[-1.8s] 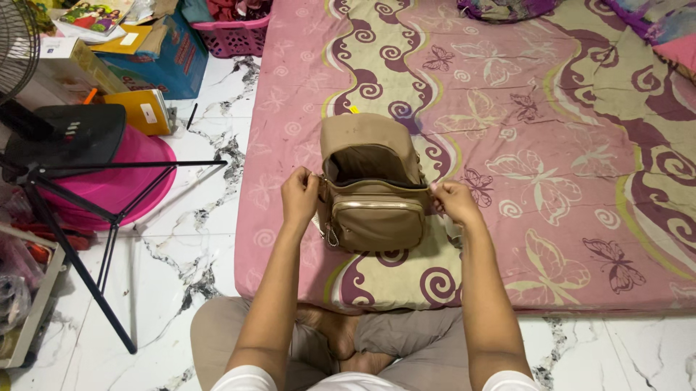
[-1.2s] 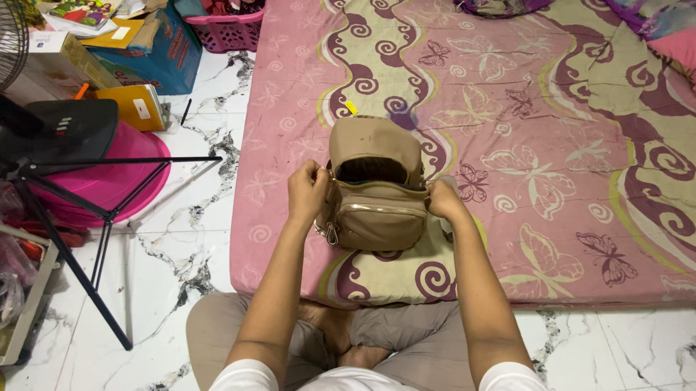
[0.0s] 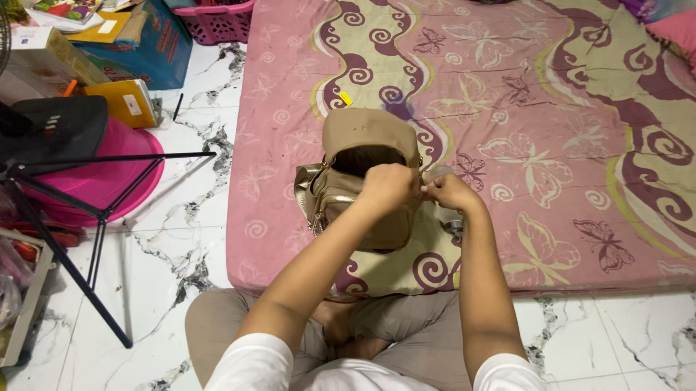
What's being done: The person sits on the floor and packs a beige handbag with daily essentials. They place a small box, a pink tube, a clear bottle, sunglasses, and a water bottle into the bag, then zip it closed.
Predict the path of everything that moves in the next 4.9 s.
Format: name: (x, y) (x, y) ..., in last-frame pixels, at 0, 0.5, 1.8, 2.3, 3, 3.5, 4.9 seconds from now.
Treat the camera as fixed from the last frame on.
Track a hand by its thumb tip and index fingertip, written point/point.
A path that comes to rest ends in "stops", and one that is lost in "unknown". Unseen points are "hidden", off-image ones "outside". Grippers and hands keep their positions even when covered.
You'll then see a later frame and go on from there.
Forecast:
left hand: (412, 187)/(408, 184) (389, 194)/(403, 190) (409, 204)/(399, 195) (406, 201)/(403, 188) (405, 209)/(397, 204) (409, 202)/(397, 196) (430, 192)/(427, 189)
right hand: (423, 189)/(432, 199) (425, 183)/(430, 192) (410, 199)/(410, 198) (413, 206)/(411, 199) (409, 206)/(421, 204) (412, 198)/(418, 194) (435, 202)/(431, 186)

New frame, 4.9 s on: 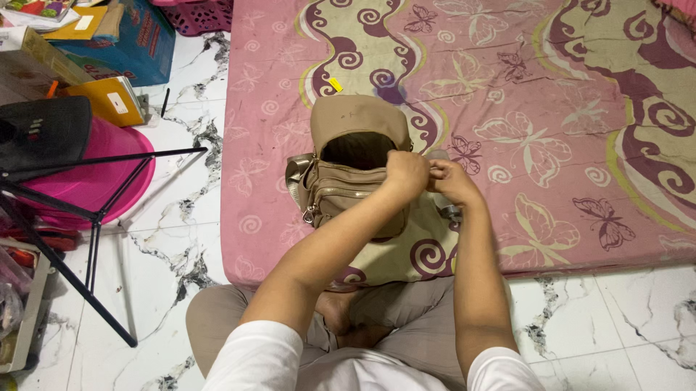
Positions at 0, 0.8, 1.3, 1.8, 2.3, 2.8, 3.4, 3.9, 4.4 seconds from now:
left hand: (419, 174)/(416, 172) (416, 178)/(413, 175) (418, 178)/(416, 176) (408, 176)/(407, 173) (412, 172)/(410, 170) (411, 172)/(409, 170) (404, 157)/(400, 155) (389, 153)/(378, 152) (415, 153)/(405, 154)
right hand: (425, 184)/(421, 169) (414, 185)/(410, 178) (415, 185)/(414, 180) (411, 180)/(409, 183) (417, 185)/(412, 168) (414, 183)/(413, 174) (405, 180)/(405, 170) (399, 178)/(402, 171) (405, 170)/(406, 162)

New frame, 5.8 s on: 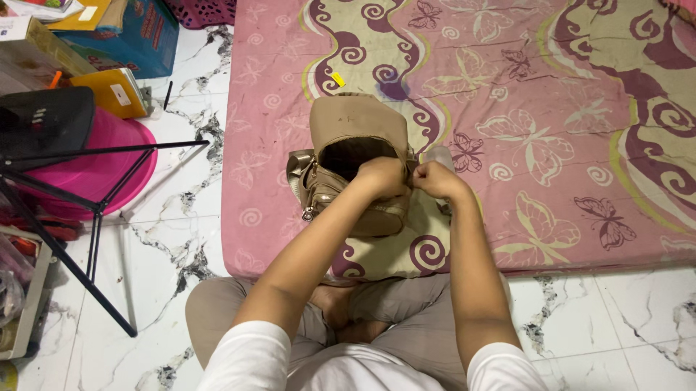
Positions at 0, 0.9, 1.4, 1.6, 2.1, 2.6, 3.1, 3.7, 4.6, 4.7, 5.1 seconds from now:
beige handbag: (357, 166) (362, 166) (370, 169) (363, 168) (367, 168) (369, 167) (368, 169) (376, 172) (364, 169) (363, 169) (358, 169)
left hand: (407, 193)/(396, 182) (398, 185)/(401, 183) (414, 193)/(424, 190) (417, 187)/(412, 186) (310, 141)/(314, 139) (323, 173)/(329, 157) (326, 167)/(327, 159) (368, 161)/(366, 146) (402, 162)/(409, 156) (398, 165)/(403, 159) (387, 165)/(386, 152)
right hand: (414, 183)/(419, 185) (418, 189)/(424, 189) (425, 185)/(435, 192) (418, 183)/(418, 182) (328, 167)/(332, 165) (326, 164)/(328, 163) (332, 149)/(330, 149) (390, 145)/(388, 138) (417, 157)/(416, 150) (416, 163)/(416, 158) (417, 183)/(414, 181)

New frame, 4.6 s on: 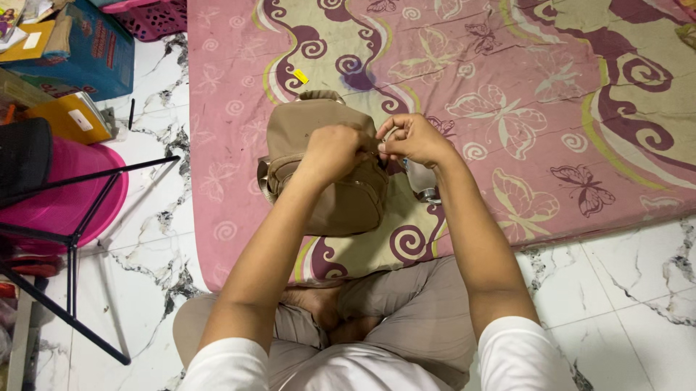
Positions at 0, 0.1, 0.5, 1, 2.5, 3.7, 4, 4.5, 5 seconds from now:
beige handbag: (326, 167) (325, 167) (321, 168) (327, 180) (327, 180) (327, 180) (327, 180) (327, 180) (348, 173)
frosted water bottle with silver cap: (421, 176) (421, 176) (421, 176) (414, 165) (326, 124) (321, 128) (309, 134) (271, 135) (226, 147)
left hand: (366, 155)/(373, 148) (363, 158)/(367, 152) (351, 159)/(348, 146) (385, 169)/(386, 155) (312, 144)/(353, 142) (300, 142)/(350, 136) (346, 164)/(297, 141) (300, 162)/(278, 134) (276, 152)/(283, 151)
right hand: (383, 148)/(381, 140) (382, 153)/(382, 148) (388, 173)/(385, 171) (408, 153)/(417, 137) (360, 52)/(325, 65) (368, 52)/(337, 32) (349, 45)/(328, 37) (280, 77)/(300, 57) (249, 95)/(272, 83)

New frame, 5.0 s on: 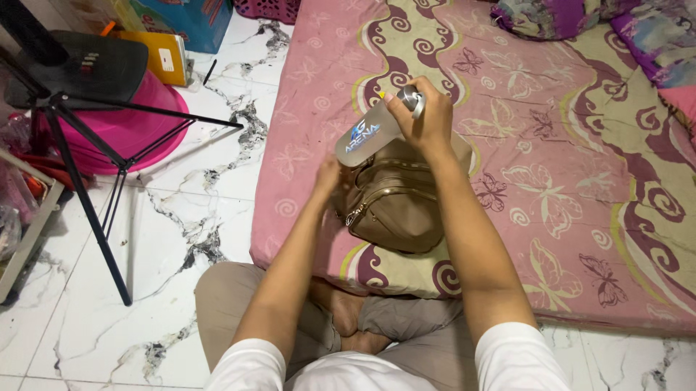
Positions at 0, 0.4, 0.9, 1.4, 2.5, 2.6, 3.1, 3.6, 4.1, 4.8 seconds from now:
frosted water bottle with silver cap: (375, 128) (385, 149) (376, 159) (373, 166) (366, 165) (365, 166) (367, 170) (374, 174) (364, 168) (371, 167)
left hand: (349, 152)/(350, 153) (355, 171)/(354, 179) (347, 167)/(345, 169) (347, 168)/(342, 173) (412, 192)/(407, 181) (407, 196)/(399, 184) (404, 189)/(404, 182) (357, 158)/(358, 141) (369, 137)/(367, 138) (344, 170)/(339, 180)
right hand: (386, 97)/(404, 95) (386, 122)/(405, 112) (377, 136)/(397, 127) (377, 145)/(391, 133) (371, 143)/(383, 134) (372, 142)/(382, 133) (369, 161)/(382, 143) (390, 181)/(378, 153) (367, 163)/(377, 146) (372, 156)/(387, 147)

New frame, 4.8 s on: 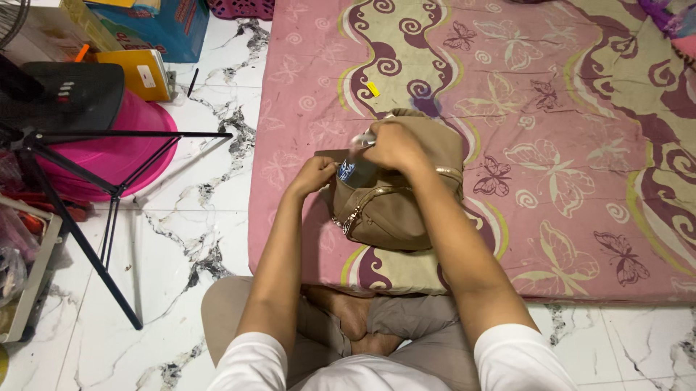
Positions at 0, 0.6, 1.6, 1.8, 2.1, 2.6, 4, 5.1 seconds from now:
beige handbag: (398, 185) (394, 189) (387, 183) (395, 184) (388, 182) (389, 188) (410, 175) (408, 182)
frosted water bottle with silver cap: (358, 164) (387, 140) (460, 184) (459, 181) (454, 183) (501, 143) (389, 206) (365, 161)
left hand: (335, 167)/(331, 178) (351, 188)/(356, 182) (346, 192)/(344, 183) (346, 205)/(346, 197) (344, 196)/(344, 181) (341, 207)/(344, 190) (350, 181)/(337, 176) (337, 171)/(335, 177)
right hand: (357, 153)/(373, 140) (386, 133)/(415, 106) (457, 182)/(469, 164) (461, 184)/(460, 168) (442, 194)/(444, 169) (484, 151)/(526, 114) (387, 216)/(390, 173) (353, 150)/(388, 122)

